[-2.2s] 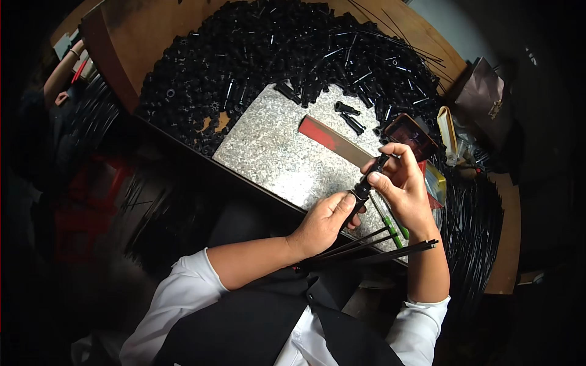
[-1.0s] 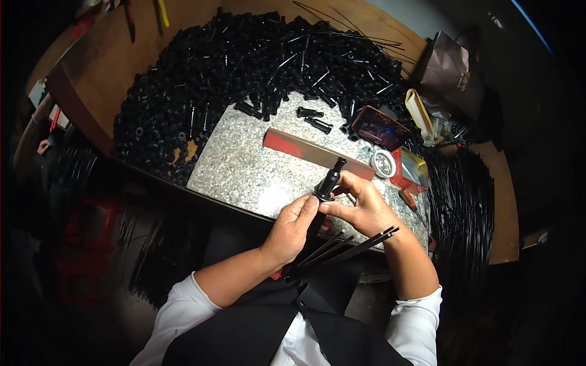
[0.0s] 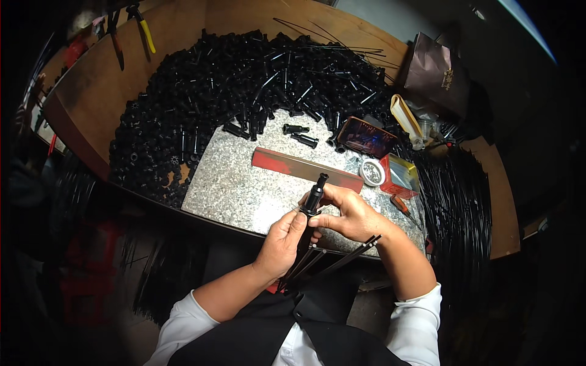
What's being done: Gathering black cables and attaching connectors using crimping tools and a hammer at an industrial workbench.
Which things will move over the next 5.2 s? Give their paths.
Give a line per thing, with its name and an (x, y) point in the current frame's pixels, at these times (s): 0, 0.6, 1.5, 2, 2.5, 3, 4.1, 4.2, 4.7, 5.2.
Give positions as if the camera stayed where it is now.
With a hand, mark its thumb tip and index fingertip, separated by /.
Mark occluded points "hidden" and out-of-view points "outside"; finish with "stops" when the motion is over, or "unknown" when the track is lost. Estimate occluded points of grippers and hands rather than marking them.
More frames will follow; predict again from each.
bundle of black rods with connector: (302, 245) (302, 248) (293, 238) (287, 234) (279, 233) (274, 236) (249, 199) (246, 199) (238, 211) (233, 216)
left hand: (302, 213)/(319, 214) (304, 214)/(322, 213) (289, 216)/(305, 210) (281, 216)/(302, 210) (276, 219)/(293, 204) (267, 220)/(287, 207) (257, 201)/(257, 189) (253, 201)/(253, 191) (243, 212)/(246, 204) (248, 225)/(246, 214)
right hand: (312, 223)/(313, 209) (312, 222)/(314, 208) (299, 222)/(297, 227) (293, 220)/(285, 225) (285, 228)/(282, 233) (280, 229)/(281, 236) (260, 215)/(268, 221) (256, 216)/(265, 222) (254, 223)/(263, 227) (250, 225)/(260, 232)

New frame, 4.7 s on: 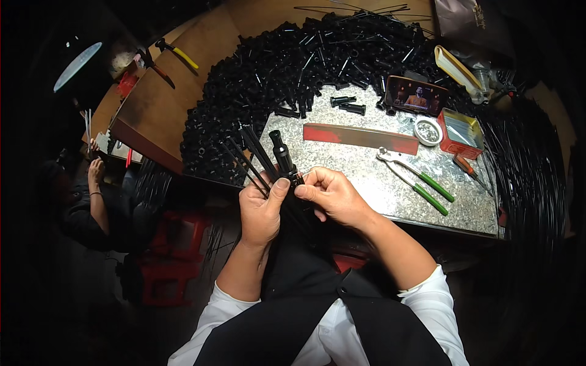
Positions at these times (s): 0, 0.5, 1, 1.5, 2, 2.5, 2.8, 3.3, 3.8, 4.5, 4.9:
bundle of black rods with connector: (281, 178) (275, 182) (266, 186) (266, 185) (251, 180) (248, 189) (246, 193) (260, 205) (257, 189) (279, 192) (280, 195)
green-handled pincers: (413, 178) (413, 178) (413, 178) (413, 178) (413, 178) (413, 178) (413, 178) (413, 178) (409, 174) (370, 188) (367, 189)
left hand: (284, 178)/(288, 171) (287, 188)/(287, 179) (280, 193)/(275, 175) (277, 197)/(275, 177) (275, 185)/(255, 167) (274, 196)/(263, 183) (274, 199)/(264, 191) (287, 209)/(278, 197) (294, 195)/(288, 195) (313, 201)/(301, 198) (309, 233)/(302, 179)
right hand: (298, 188)/(308, 192) (291, 189)/(305, 197) (286, 202)/(297, 206) (285, 204)/(298, 207) (273, 194)/(285, 197) (276, 206)/(283, 206) (275, 211)/(283, 211) (292, 222)/(295, 208) (415, 193)/(428, 185) (391, 215)/(405, 207) (391, 188)/(399, 174)

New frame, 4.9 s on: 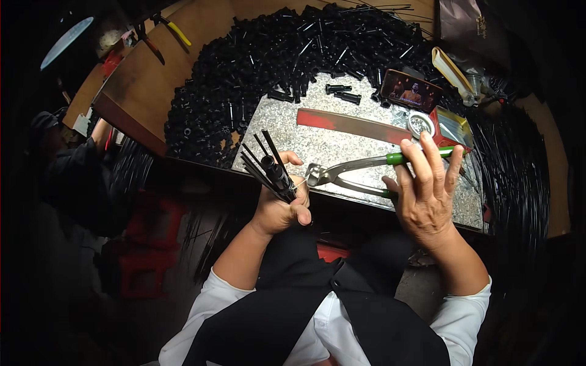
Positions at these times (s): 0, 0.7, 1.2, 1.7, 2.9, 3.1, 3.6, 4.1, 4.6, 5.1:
bundle of black rods with connector: (277, 178) (296, 185) (294, 180) (299, 184) (294, 176) (302, 181) (314, 186) (275, 160) (290, 173) (300, 172)
green-handled pincers: (366, 177) (351, 233) (349, 231) (351, 232) (359, 213) (364, 213) (365, 219) (373, 194) (370, 188) (369, 190)
left hand: (309, 219)/(299, 163) (326, 223)/(321, 197) (317, 219)/(322, 191) (325, 225)/(323, 198) (320, 220)/(316, 173) (327, 230)/(320, 180) (346, 224)/(322, 188) (287, 187)/(300, 179) (320, 214)/(310, 185) (332, 208)/(312, 182)
right hand: (391, 176)/(401, 162) (368, 273)/(363, 257) (362, 264)/(361, 259) (373, 238)/(369, 254) (385, 231)/(389, 216) (399, 222)/(403, 211) (392, 230)/(404, 221) (401, 214)/(414, 209) (408, 186)/(420, 171) (403, 188)/(418, 185)

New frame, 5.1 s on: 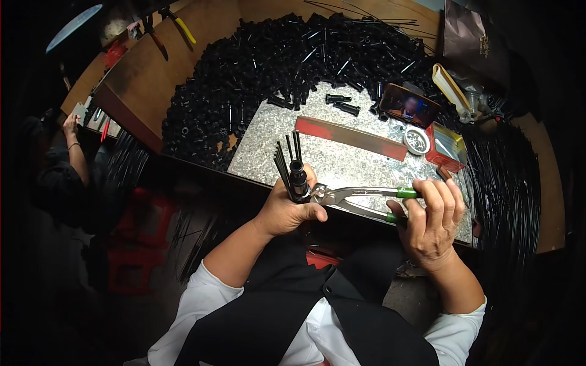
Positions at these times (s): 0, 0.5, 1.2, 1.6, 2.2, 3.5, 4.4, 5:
bundle of black rods with connector: (297, 180) (292, 179) (288, 180) (298, 185) (308, 185) (297, 188) (287, 192) (285, 188)
green-handled pincers: (363, 201) (360, 206) (355, 223) (350, 234) (356, 226) (404, 153) (391, 132) (396, 130)
left hand: (327, 217)/(308, 191) (320, 216)/(304, 190) (317, 220)/(320, 190) (315, 233)/(329, 195) (332, 230)/(338, 202) (315, 231)/(328, 177) (308, 232)/(321, 175) (312, 228)/(319, 175)
right hand: (396, 201)/(412, 198) (401, 213)/(414, 215) (377, 254)/(389, 224) (372, 270)/(377, 250) (378, 254)/(379, 227) (423, 167)/(426, 163) (412, 140)/(414, 141) (416, 140)/(416, 137)

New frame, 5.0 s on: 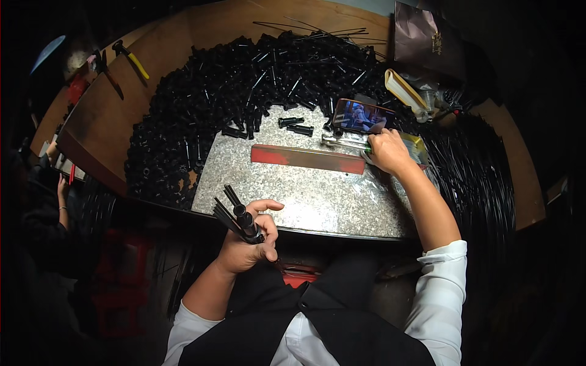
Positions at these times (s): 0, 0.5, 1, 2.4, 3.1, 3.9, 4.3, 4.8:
bundle of black rods with connector: (245, 224) (253, 222) (250, 226) (233, 211) (235, 223) (250, 224) (245, 225) (255, 232)
green-handled pincers: (352, 143) (321, 195) (289, 228) (267, 233) (282, 241) (295, 240) (297, 242) (294, 253)
left hand: (276, 260)/(277, 204) (285, 252)/(281, 207) (276, 252)/(276, 205) (280, 245)/(270, 202) (260, 255)/(274, 223) (286, 252)/(283, 222) (278, 254)/(279, 225) (290, 256)/(288, 239)
right hand: (374, 149)/(373, 146) (314, 207)/(315, 206) (277, 235)/(282, 226) (268, 232)/(272, 222) (333, 249)/(303, 222) (336, 240)/(312, 215) (339, 240)/(310, 216) (343, 253)/(314, 232)

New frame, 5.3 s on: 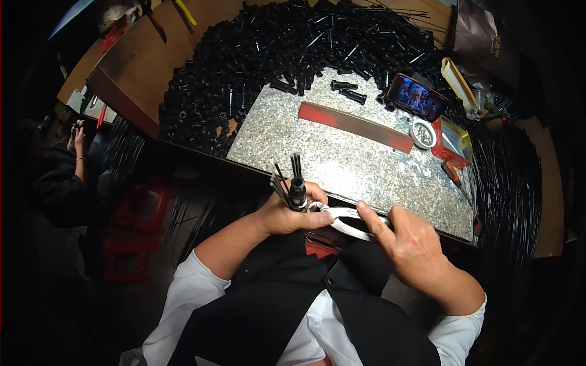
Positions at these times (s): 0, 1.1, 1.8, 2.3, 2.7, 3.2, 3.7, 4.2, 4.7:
bundle of black rods with connector: (294, 192) (284, 192) (469, 196) (315, 193) (347, 180) (344, 170) (346, 168) (361, 163) (362, 158)
green-handled pincers: (346, 221) (441, 191) (441, 191) (441, 191) (441, 191) (441, 191) (441, 191) (441, 191) hidden
left hand: (328, 225)/(324, 210) (179, 118)/(195, 150) (331, 231)/(338, 231) (334, 144)/(329, 121) (351, 165)/(348, 164) (342, 153)/(339, 150) (342, 139)/(343, 140) (218, 70)/(221, 65) (226, 115)/(226, 111)
right hand: (387, 236)/(364, 206) (326, 257)/(328, 225) (384, 222)/(392, 219) (305, 232)/(325, 228) (341, 211)/(341, 193) (330, 183)/(351, 180) (332, 170)/(339, 165) (358, 157)/(363, 147) (360, 150)/(366, 146)

